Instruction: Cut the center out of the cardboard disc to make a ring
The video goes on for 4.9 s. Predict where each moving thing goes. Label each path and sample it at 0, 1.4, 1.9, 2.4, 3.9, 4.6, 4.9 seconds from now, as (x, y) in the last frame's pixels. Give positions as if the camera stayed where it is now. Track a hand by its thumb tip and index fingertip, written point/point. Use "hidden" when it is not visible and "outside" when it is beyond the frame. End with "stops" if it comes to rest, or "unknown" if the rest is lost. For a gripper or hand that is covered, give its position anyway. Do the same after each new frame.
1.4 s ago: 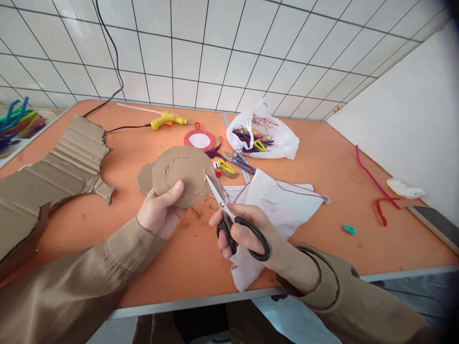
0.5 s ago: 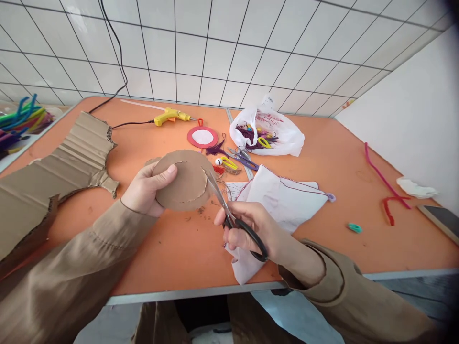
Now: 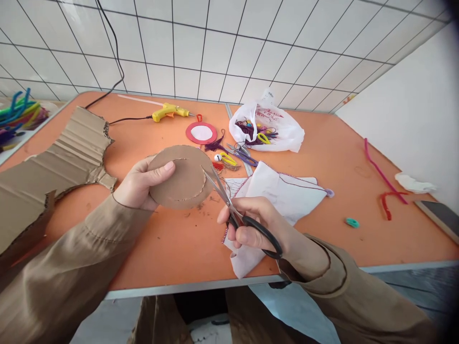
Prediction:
cardboard disc with scored inner circle: (181, 177) (180, 181) (181, 182) (177, 181) (181, 188) (175, 189) (171, 190)
black-handled scissors: (236, 214) (237, 218) (235, 213) (237, 217) (237, 216) (232, 223) (234, 230)
left hand: (179, 161)/(183, 161) (182, 165)/(186, 163) (182, 165)/(187, 165) (178, 162)/(185, 164) (184, 171)/(189, 171) (181, 173)/(184, 172) (177, 174)/(180, 176)
right hand: (234, 239)/(222, 225) (225, 237)/(225, 230) (220, 231)/(229, 230) (241, 242)/(227, 232) (221, 233)/(233, 234) (249, 255)/(226, 240) (263, 259)/(225, 248)

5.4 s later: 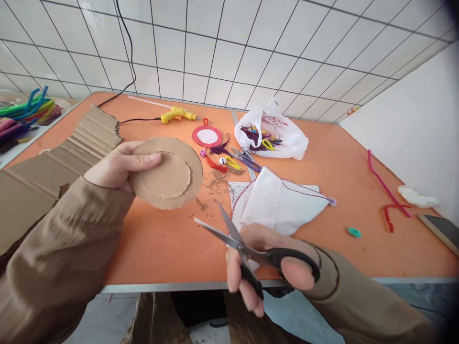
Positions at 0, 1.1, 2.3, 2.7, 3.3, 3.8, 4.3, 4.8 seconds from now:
cardboard disc with scored inner circle: (166, 173) (179, 188) (180, 194) stops
black-handled scissors: (251, 254) (240, 222) (239, 228) (237, 228) (236, 223) stops
left hand: (168, 152)/(169, 156) (188, 171)/(192, 175) (191, 179)/(195, 180) (191, 179)/(196, 181) (192, 177)/(194, 180) stops
right hand: (300, 272)/(232, 280) (242, 251)/(229, 240) (235, 253)/(229, 244) (227, 251)/(225, 245) (225, 244)/(230, 243) (223, 249)/(235, 243) (233, 247)/(231, 242) (226, 241)/(232, 241)

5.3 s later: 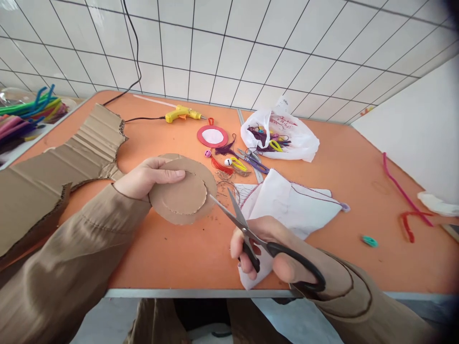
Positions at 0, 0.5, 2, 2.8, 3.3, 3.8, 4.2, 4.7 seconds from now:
black-handled scissors: (255, 239) (245, 234) stops
left hand: (192, 172)/(194, 177) (196, 180)/(199, 182) (195, 183)/(198, 184) (190, 177)/(193, 177) (194, 181)/(196, 182) stops
right hand: (272, 267)/(234, 255) (251, 259)/(231, 248) (248, 266)/(233, 253) (256, 273)/(236, 255) (256, 267)/(234, 253) (257, 270)/(235, 255) (254, 266)/(233, 253) (254, 266)/(233, 252)

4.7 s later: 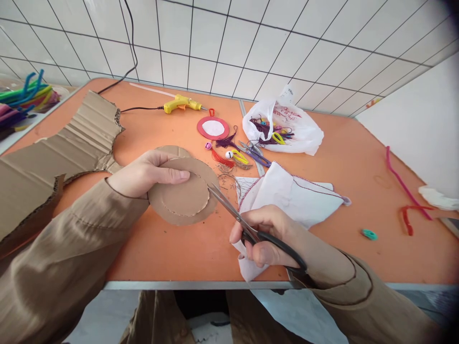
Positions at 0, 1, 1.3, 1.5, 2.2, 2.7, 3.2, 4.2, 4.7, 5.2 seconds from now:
black-handled scissors: (248, 229) (246, 225) (245, 224) (244, 232) (250, 231) (251, 231) (250, 230) (247, 226) (259, 229) (251, 231)
left hand: (194, 175)/(199, 175) (197, 175)/(201, 176) (199, 175)/(200, 174) (196, 175)/(199, 173) (200, 173)/(200, 174) (200, 177)/(201, 178) (201, 183)/(202, 181) (196, 179)/(199, 179) (194, 173)/(196, 173) (199, 183)/(202, 181)
right hand: (257, 260)/(234, 246) (238, 249)/(238, 245) (232, 252)/(241, 244) (249, 265)/(236, 249) (261, 257)/(236, 246) (250, 263)/(240, 250) (239, 255)/(238, 249) (237, 247)/(244, 247) (281, 259)/(238, 244) (247, 260)/(238, 247)

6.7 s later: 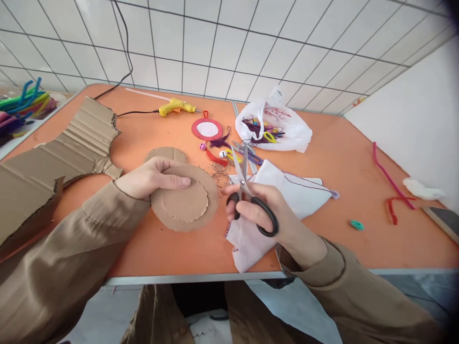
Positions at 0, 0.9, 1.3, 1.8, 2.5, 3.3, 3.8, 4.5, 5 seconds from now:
cardboard disc with scored inner circle: (184, 197) (215, 190) (218, 181) (218, 184) (213, 187) (217, 189) (211, 198) (210, 196) (214, 192)
black-handled scissors: (246, 193) (251, 182) (256, 179) (253, 181) (249, 184) (256, 183) (249, 185) (246, 188) (253, 183)
left hand: (197, 182)/(197, 182) (223, 195)/(223, 178) (227, 199)/(224, 175) (219, 179)/(218, 177) (224, 187)/(219, 175) (215, 177)/(213, 179) (221, 184)/(218, 181) (216, 188)/(214, 182) (217, 194)/(215, 182)
right hand: (230, 205)/(226, 199) (234, 190)/(249, 196) (239, 188)/(249, 193) (235, 189)/(248, 194) (229, 192)/(242, 197) (239, 187)/(244, 193) (230, 196)/(236, 195) (228, 197)/(238, 202) (235, 187)/(239, 192)

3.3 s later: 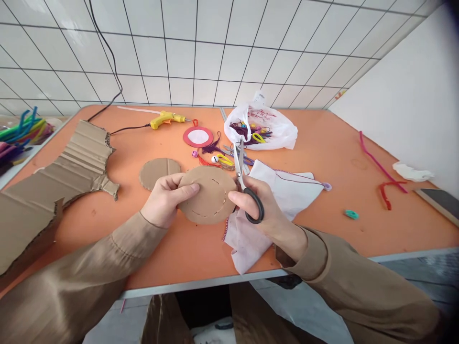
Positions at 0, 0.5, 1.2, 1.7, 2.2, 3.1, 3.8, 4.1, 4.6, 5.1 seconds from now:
cardboard disc with scored inner circle: (207, 195) (203, 204) (202, 202) (206, 198) (210, 197) (209, 190) (203, 198) (201, 199) (202, 198) (200, 205)
black-handled scissors: (243, 185) (237, 189) (235, 191) (241, 186) (242, 180) (244, 181) (235, 190) (233, 191) (233, 190) (229, 194)
left hand: (204, 184)/(204, 186) (210, 190)/(208, 188) (206, 195)/(206, 188) (208, 200)/(207, 188) (212, 205)/(213, 189) (209, 192)/(209, 182) (205, 185)/(204, 183) (202, 186)/(200, 185) (207, 187)/(205, 183) (210, 195)/(208, 188)
right hand: (228, 191)/(234, 196) (221, 200)/(226, 199) (219, 202)/(229, 205) (225, 191)/(229, 195) (226, 189)/(235, 194) (228, 187)/(234, 193) (219, 200)/(230, 204) (217, 204)/(231, 207) (218, 205)/(228, 204) (217, 207)/(227, 207)

